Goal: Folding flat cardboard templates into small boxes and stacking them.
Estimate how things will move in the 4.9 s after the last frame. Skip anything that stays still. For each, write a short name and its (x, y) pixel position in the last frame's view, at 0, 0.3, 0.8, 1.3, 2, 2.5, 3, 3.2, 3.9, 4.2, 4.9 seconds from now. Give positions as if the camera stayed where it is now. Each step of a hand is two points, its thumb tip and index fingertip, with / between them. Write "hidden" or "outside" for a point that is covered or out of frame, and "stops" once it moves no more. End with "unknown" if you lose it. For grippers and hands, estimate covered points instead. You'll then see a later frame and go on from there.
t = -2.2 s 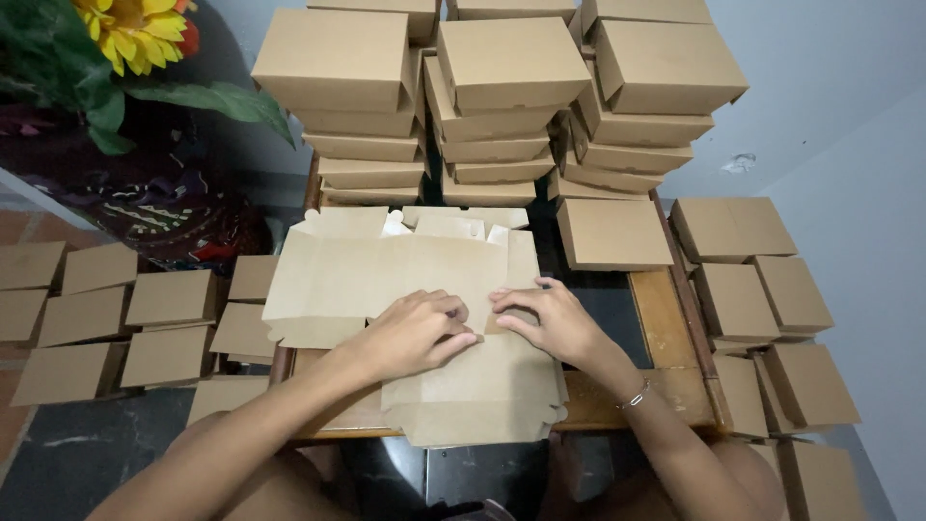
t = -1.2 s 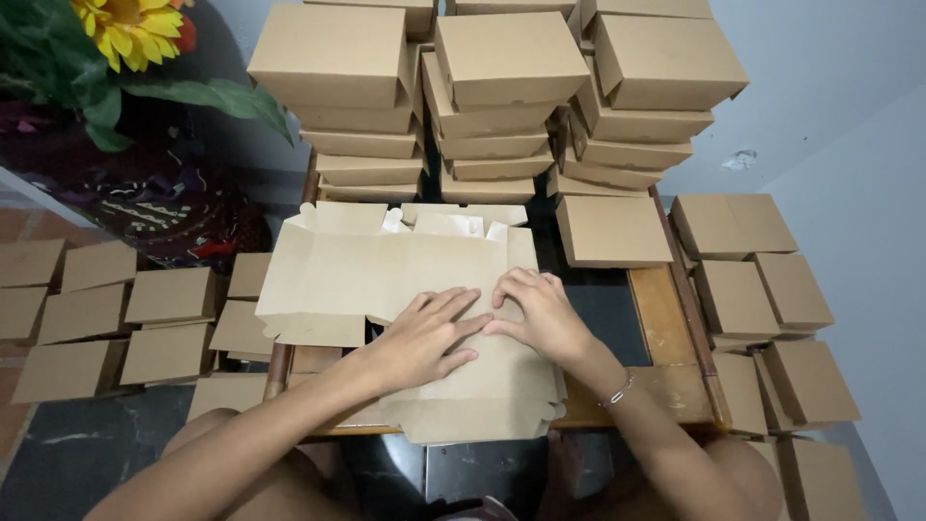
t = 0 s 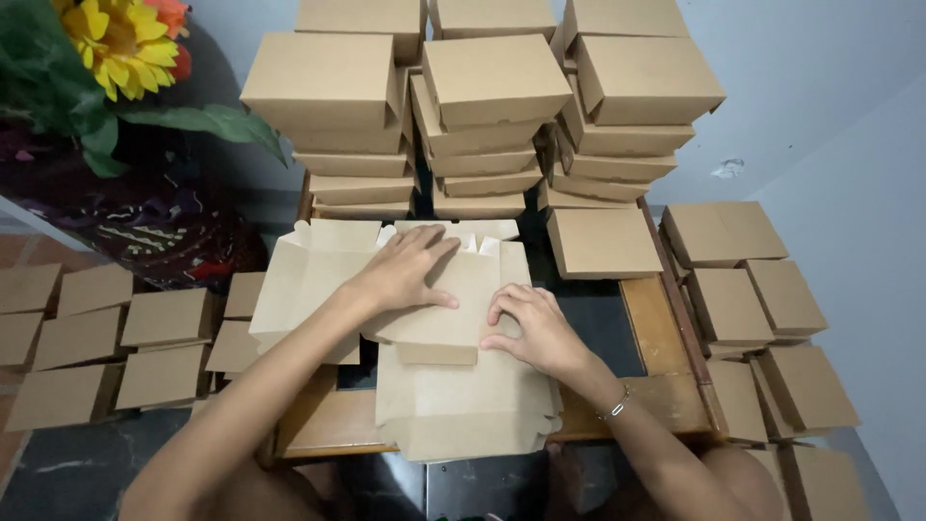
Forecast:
flat brown cardboard box template: (376, 289) (377, 289) (380, 297) (370, 311) (378, 297) (458, 261) (465, 297) (478, 294) (520, 287) stops
left hand: (455, 307)/(455, 244) (457, 291)/(456, 226) (462, 249)/(462, 239) (447, 250)/(441, 242) (389, 181)/(380, 196) (391, 207)/(379, 167) (381, 253)/(391, 251) (368, 293)/(378, 294) (410, 347)/(397, 349) (408, 357)/(406, 346) (408, 378)/(409, 345)
right hand: (482, 350)/(494, 328) (483, 348)/(494, 328) (480, 349)/(495, 320) (493, 336)/(499, 303) (492, 365)/(479, 335) (540, 314)/(537, 306) (550, 309)/(556, 292) (553, 296)/(567, 262) (513, 253)/(508, 226) (453, 341)/(451, 326) (437, 360)/(434, 343)

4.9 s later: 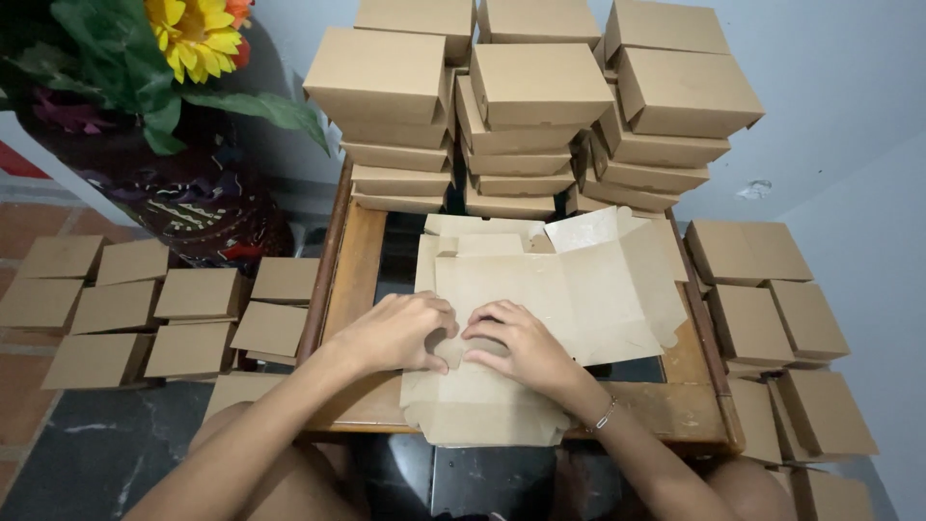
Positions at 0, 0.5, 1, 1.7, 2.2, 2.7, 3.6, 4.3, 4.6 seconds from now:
flat brown cardboard box template: (556, 294) (556, 294) (557, 297) (561, 294) (558, 293) (557, 291) (564, 291) (529, 291) (528, 293)
left hand: (441, 371)/(442, 339) (447, 355)/(446, 351) (449, 333)/(450, 333) (454, 336)/(453, 305) (446, 329)/(457, 299) (445, 331)/(457, 296) (469, 343)/(462, 335) (461, 380)/(450, 342) (459, 354)/(452, 350)
right hand: (470, 357)/(467, 339) (463, 362)/(465, 341) (466, 352)/(467, 344) (456, 350)/(467, 335) (447, 348)/(465, 329) (444, 348)/(466, 326) (502, 388)/(491, 343) (495, 368)/(494, 338) (501, 345)/(502, 342)

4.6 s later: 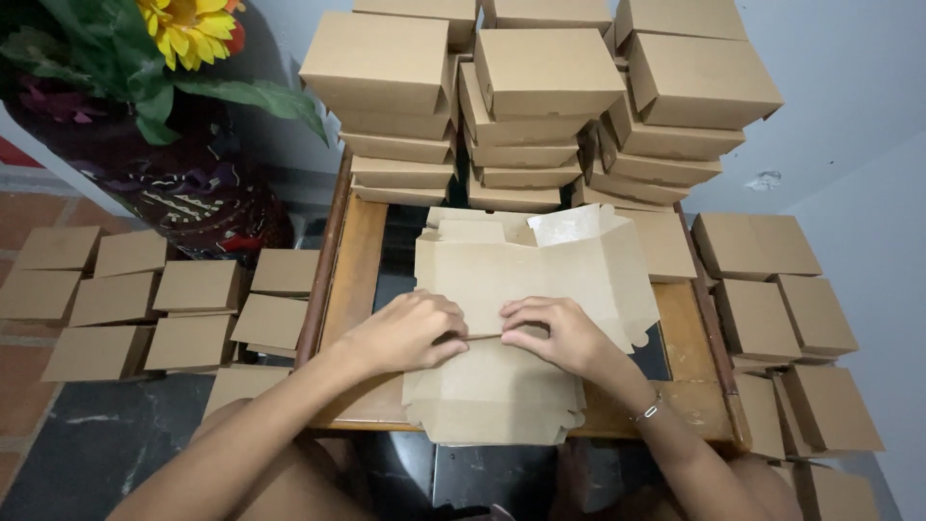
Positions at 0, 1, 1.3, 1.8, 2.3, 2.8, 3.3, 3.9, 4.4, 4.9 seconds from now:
flat brown cardboard box template: (532, 285) (534, 286) (534, 286) (532, 287) (531, 284) (533, 284) (537, 284) (534, 285) (525, 311) (519, 309)
left hand: (462, 346)/(455, 342) (453, 318)/(456, 317) (455, 321)/(453, 322) (447, 316)/(439, 336) (432, 320)/(444, 325) (435, 318)/(437, 324) (455, 322)/(448, 315) (455, 328)/(453, 316) (436, 328)/(418, 331) (481, 340)/(458, 358)
right hand: (504, 337)/(506, 334) (501, 334)/(514, 311) (494, 336)/(509, 306) (485, 336)/(500, 302) (459, 334)/(475, 303) (444, 333)/(457, 300) (468, 339)/(486, 298) (519, 343)/(528, 299) (521, 391)/(513, 332) (512, 350)/(514, 331)

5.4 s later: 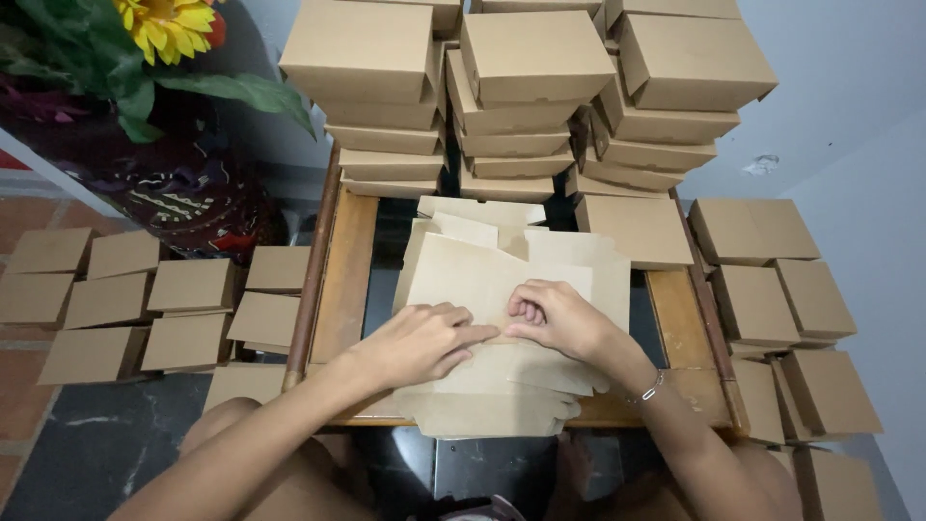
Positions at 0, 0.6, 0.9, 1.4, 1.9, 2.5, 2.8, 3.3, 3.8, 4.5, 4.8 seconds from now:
flat brown cardboard box template: (509, 301) (506, 303) (504, 301) (503, 301) (502, 300) (505, 304) (507, 303) (509, 301) (495, 296) (447, 292) (447, 291)
left hand: (467, 353)/(484, 335) (472, 377)/(479, 334) (471, 373)/(478, 334) (470, 374)/(478, 334) (469, 373)/(477, 332) (473, 373)/(479, 333) (473, 374)/(479, 334) (498, 346)/(498, 314) (498, 341)/(493, 345) (457, 354)/(453, 337) (473, 367)/(464, 338)
right hand: (511, 332)/(517, 316) (491, 346)/(506, 318) (491, 344)/(504, 317) (487, 345)/(504, 318) (481, 345)/(500, 319) (496, 349)/(514, 320) (513, 350)/(528, 322) (515, 346)/(524, 320) (506, 387)/(513, 326) (508, 382)/(509, 328) (512, 368)/(508, 327)

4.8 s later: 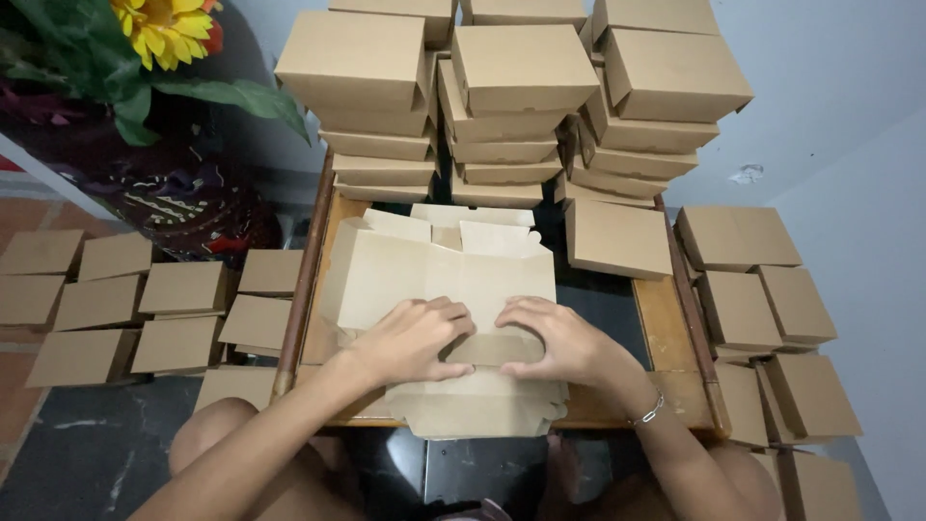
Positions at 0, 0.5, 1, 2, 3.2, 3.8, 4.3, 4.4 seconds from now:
flat brown cardboard box template: (441, 292) (441, 287) (443, 285) (441, 284) (439, 284) (439, 283) (415, 276) (415, 276)
left hand: (466, 368)/(457, 339) (468, 320)/(463, 331) (469, 313)/(474, 293) (450, 328)/(465, 318) (467, 322)/(470, 310) (475, 320)/(473, 302) (443, 309)/(438, 303) (444, 311)/(439, 305)
right hand: (504, 368)/(500, 328) (515, 316)/(509, 316) (515, 333)/(521, 298) (484, 330)/(491, 285) (506, 334)/(513, 291) (495, 334)/(502, 301) (499, 371)/(498, 303) (498, 366)/(497, 302)

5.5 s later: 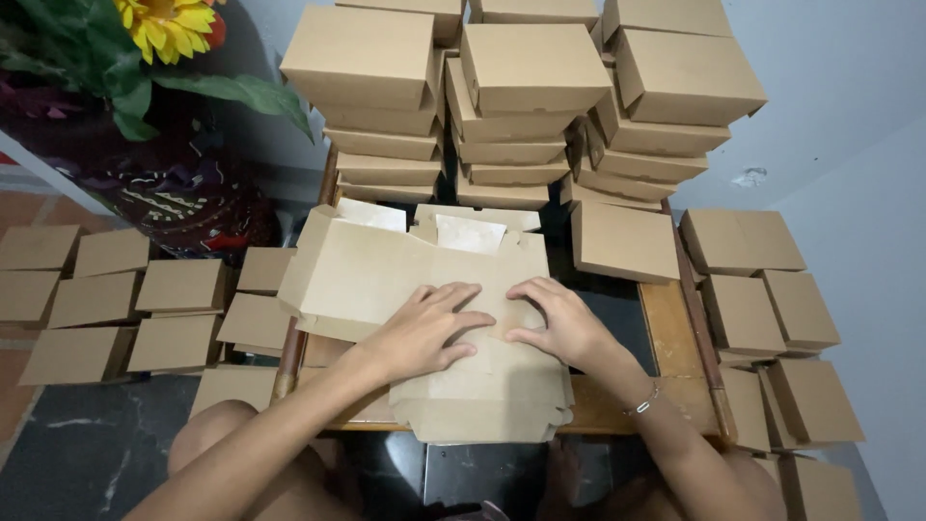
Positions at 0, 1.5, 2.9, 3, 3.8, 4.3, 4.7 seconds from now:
flat brown cardboard box template: (418, 281) (418, 283) (427, 282) (426, 281) (440, 278) (445, 295) (439, 295)
left hand: (470, 351)/(489, 324) (471, 353)/(488, 316) (489, 337)/(490, 326) (486, 322)/(485, 317) (497, 306)/(496, 285) (501, 326)/(498, 318) (492, 316)/(498, 324)
right hand: (505, 339)/(508, 301) (500, 348)/(504, 297) (532, 358)/(525, 306) (533, 356)/(528, 305) (542, 353)/(541, 311) (552, 365)/(561, 342) (545, 357)/(551, 344)

